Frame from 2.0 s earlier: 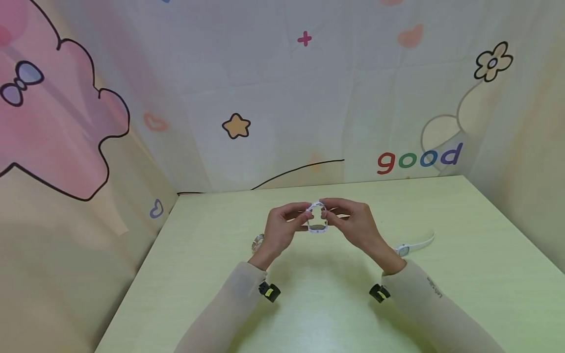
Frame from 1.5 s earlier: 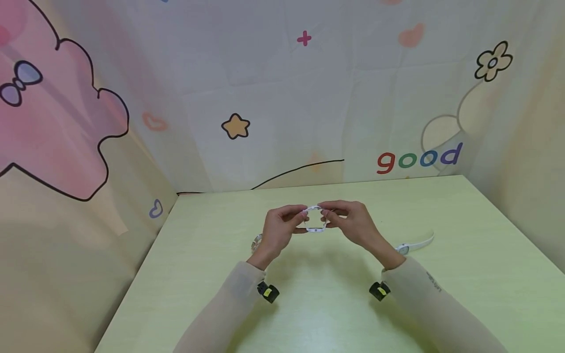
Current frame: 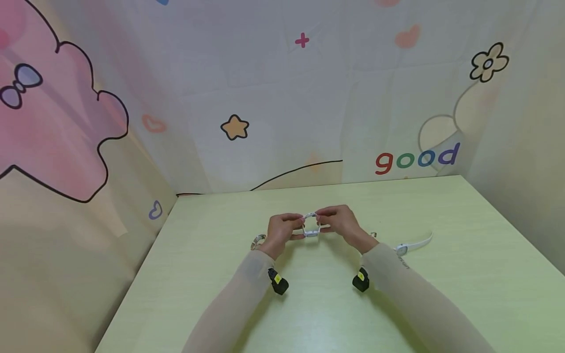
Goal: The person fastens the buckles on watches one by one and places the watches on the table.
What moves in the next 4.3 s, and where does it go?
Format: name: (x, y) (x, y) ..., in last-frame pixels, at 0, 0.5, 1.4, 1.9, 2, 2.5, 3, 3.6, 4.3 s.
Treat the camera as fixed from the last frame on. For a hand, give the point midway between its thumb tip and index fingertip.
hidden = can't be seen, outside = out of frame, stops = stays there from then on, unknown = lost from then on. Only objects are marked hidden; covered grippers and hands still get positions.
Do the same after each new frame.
left hand: (306, 215) (306, 220) (306, 223) (305, 221) (304, 220) (310, 213) (326, 211) (342, 218) (357, 225)
right hand: (317, 213) (317, 217) (317, 221) (318, 219) (320, 217) (328, 210) (347, 206) (366, 212) (387, 218)

